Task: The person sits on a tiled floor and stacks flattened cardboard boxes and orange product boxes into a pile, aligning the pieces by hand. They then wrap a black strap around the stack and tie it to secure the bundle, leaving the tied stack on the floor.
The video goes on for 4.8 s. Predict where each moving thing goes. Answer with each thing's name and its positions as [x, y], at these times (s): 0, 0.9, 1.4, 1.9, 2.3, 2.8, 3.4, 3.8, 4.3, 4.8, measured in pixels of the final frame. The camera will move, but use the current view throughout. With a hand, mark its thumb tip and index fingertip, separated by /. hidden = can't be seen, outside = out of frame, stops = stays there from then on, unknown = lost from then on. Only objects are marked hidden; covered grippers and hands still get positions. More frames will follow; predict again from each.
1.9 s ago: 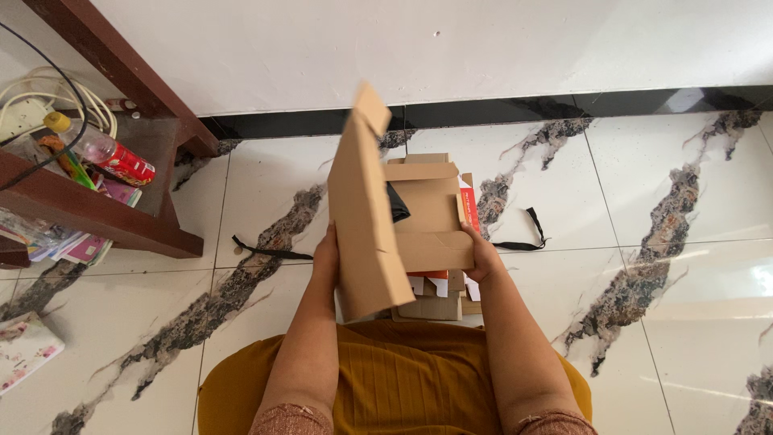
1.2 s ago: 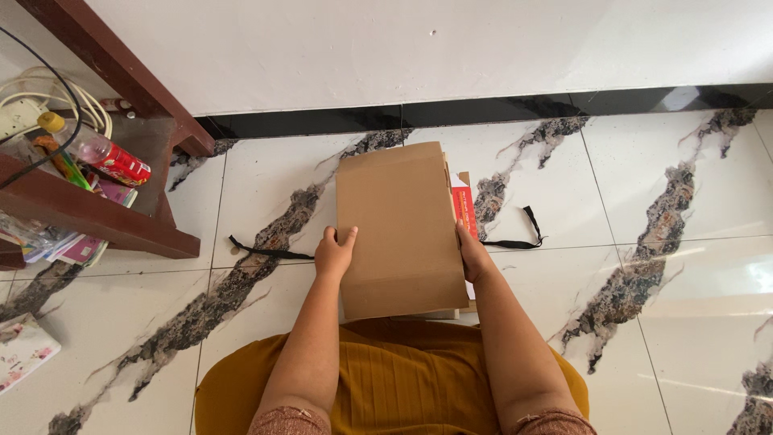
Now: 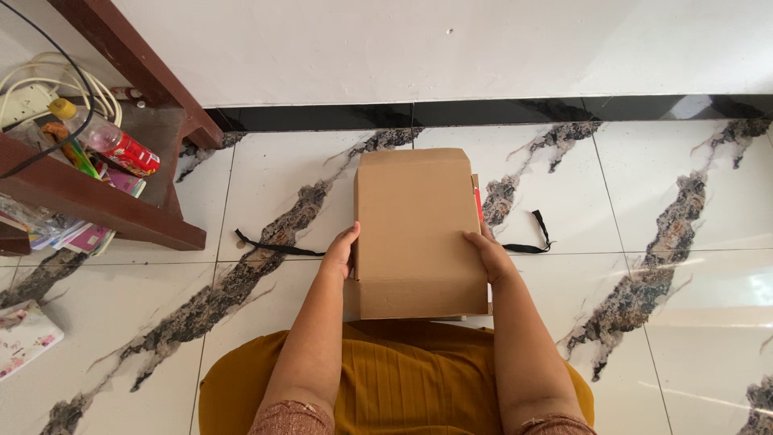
large flattened brown cardboard box: [418, 234] [397, 235] [398, 233] [398, 235] [392, 229] [381, 220] [370, 210] [366, 209] [394, 235] [398, 239]
bunch of flattened orange boxes and brown inserts: [435, 267] [435, 267] [435, 267] [435, 267] [435, 267] [435, 267] [429, 249] [425, 246] [549, 223] [554, 213]
left hand: [360, 217]/[368, 223] [346, 223]/[352, 228] [347, 224]/[341, 221] [362, 232]/[342, 225] [349, 224]/[343, 220] [339, 226]/[328, 228] [330, 218]/[329, 222] [325, 219]/[323, 222] [354, 229]/[344, 227] [365, 237]/[348, 231]
right hand: [469, 234]/[469, 218] [446, 244]/[468, 228] [473, 223]/[466, 223] [478, 220]/[467, 224] [481, 222]/[466, 220] [472, 225]/[463, 227] [429, 245]/[468, 238] [426, 242]/[452, 240] [547, 234]/[584, 234] [563, 225]/[587, 225]

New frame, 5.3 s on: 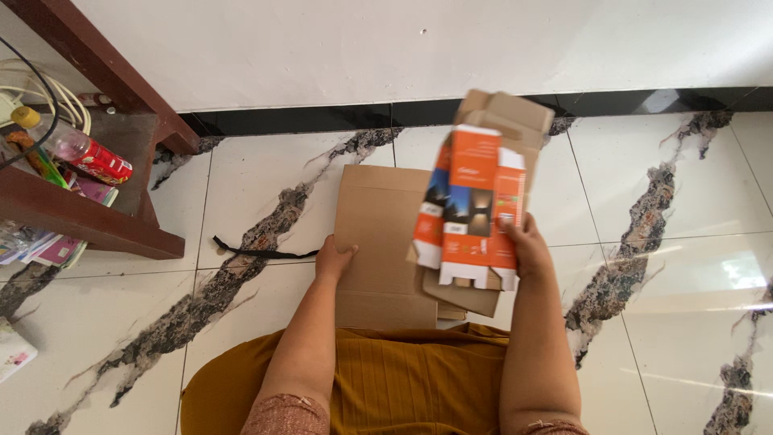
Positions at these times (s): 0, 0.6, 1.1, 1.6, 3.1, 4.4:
large flattened brown cardboard box: [382, 248] [398, 247] [413, 246] stops
bunch of flattened orange boxes and brown inserts: [479, 205] [394, 237] [397, 236] [390, 239] [397, 238] [404, 238]
left hand: [359, 244]/[340, 234] [353, 248]/[332, 234] [357, 230]/[349, 231] [364, 234]/[341, 227] [401, 255]/[351, 232] [422, 272]/[411, 239]
right hand: [502, 220]/[509, 211] [412, 237]/[436, 233] [409, 238]/[440, 232] [400, 245]/[433, 232] [414, 236]/[443, 221] [464, 226]/[464, 228]

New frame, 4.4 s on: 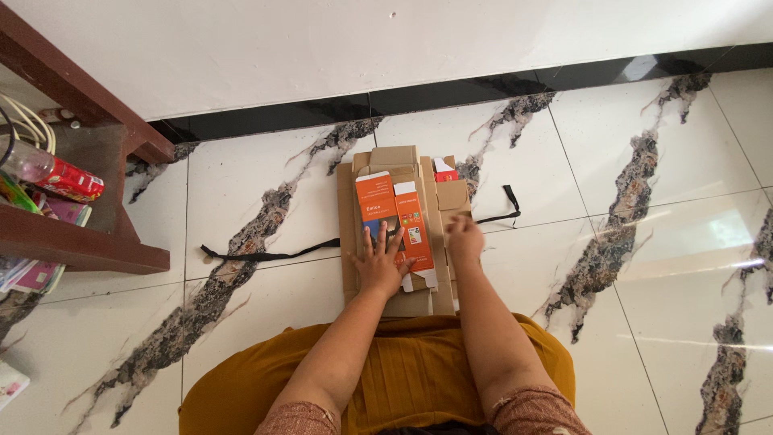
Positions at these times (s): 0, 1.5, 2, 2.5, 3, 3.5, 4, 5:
left hand: [415, 260]/[402, 229] [412, 261]/[401, 227] [410, 257]/[402, 224] [398, 243]/[359, 214] [399, 247]/[350, 228] stops
right hand: [453, 211]/[453, 213] [484, 202]/[484, 202] [422, 216]/[438, 190] [401, 234]/[423, 202] [399, 233]/[435, 202] [402, 230]/[427, 201] [402, 231]/[427, 201] [403, 232]/[437, 210]

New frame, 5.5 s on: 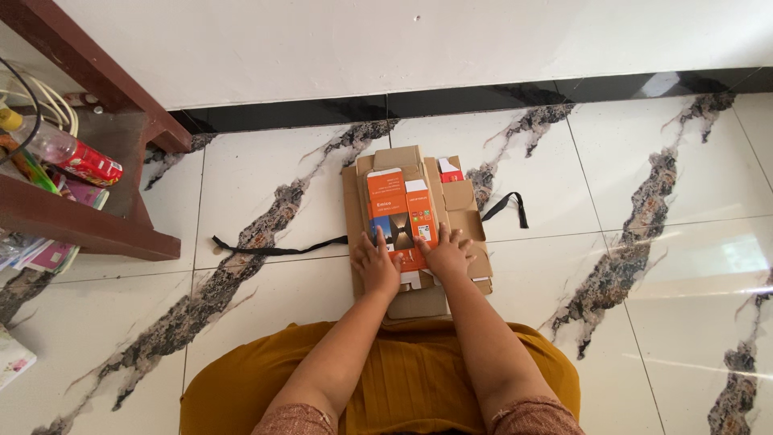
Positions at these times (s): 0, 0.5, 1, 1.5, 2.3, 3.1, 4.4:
black strap: [281, 251] [281, 251] [281, 251] [485, 211] [504, 210] [441, 223] [404, 227]
left hand: [401, 252]/[376, 224] [416, 263]/[408, 232] [415, 265]/[408, 235] [413, 266]/[406, 235] [416, 266]/[410, 237] [367, 239]/[369, 226] [384, 233]/[382, 237]
right hand: [413, 236]/[444, 219] [410, 237]/[442, 220] [491, 211]/[500, 209] [479, 210]/[486, 215] [518, 195]/[519, 199] [412, 226]/[415, 215] [414, 228]/[416, 219]

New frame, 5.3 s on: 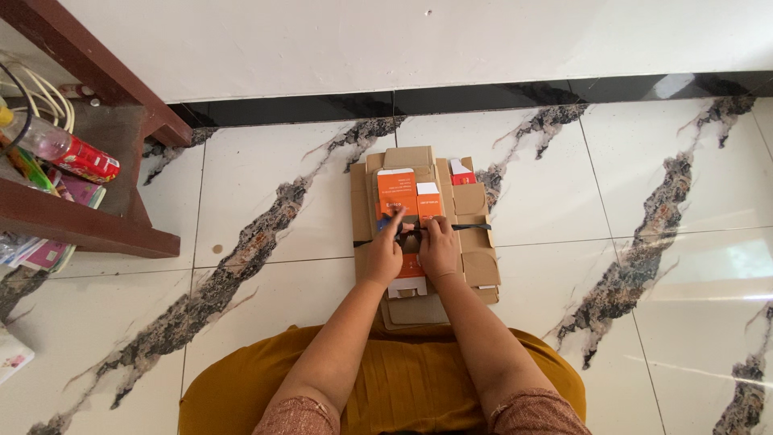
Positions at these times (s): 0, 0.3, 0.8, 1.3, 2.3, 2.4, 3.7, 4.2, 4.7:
left hand: [393, 242]/[402, 211] [409, 236]/[412, 223] [411, 239]/[411, 226] [422, 245]/[422, 228] [412, 235]/[422, 236] [415, 233]/[422, 229] [409, 227]/[414, 225] stops
right hand: [425, 230]/[425, 223] [429, 225]/[430, 219] [430, 222]/[432, 213] [404, 239]/[399, 230] [421, 212]/[423, 208] [417, 217]/[420, 214] [437, 217]/[438, 222] [431, 242]/[427, 241] [425, 234]/[427, 225]

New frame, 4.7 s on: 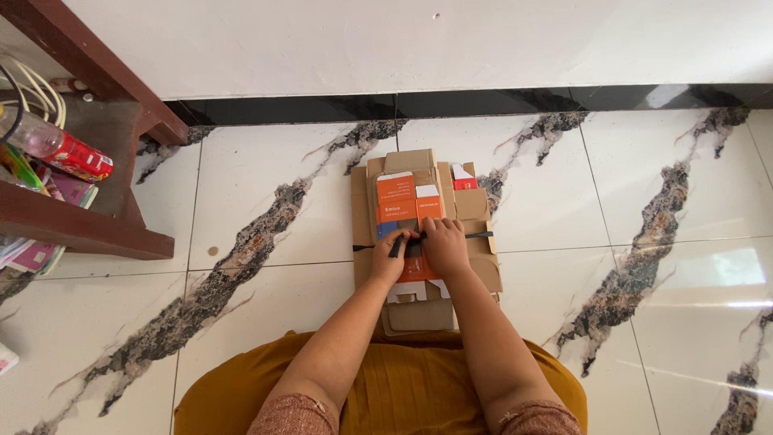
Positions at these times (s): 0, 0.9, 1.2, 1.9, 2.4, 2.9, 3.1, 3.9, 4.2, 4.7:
left hand: [408, 232]/[414, 234] [413, 236]/[418, 238] [418, 249]/[421, 245] [414, 255]/[423, 255] [427, 232]/[420, 237] [416, 236]/[417, 235] [425, 243]/[419, 239] [419, 235]/[416, 235] stops
right hand: [424, 238]/[427, 230] [428, 230]/[437, 215] [427, 227]/[444, 219] [426, 223]/[438, 218] [442, 237]/[435, 227] [421, 234]/[419, 231] [423, 233]/[424, 230] [432, 233]/[429, 230] stops

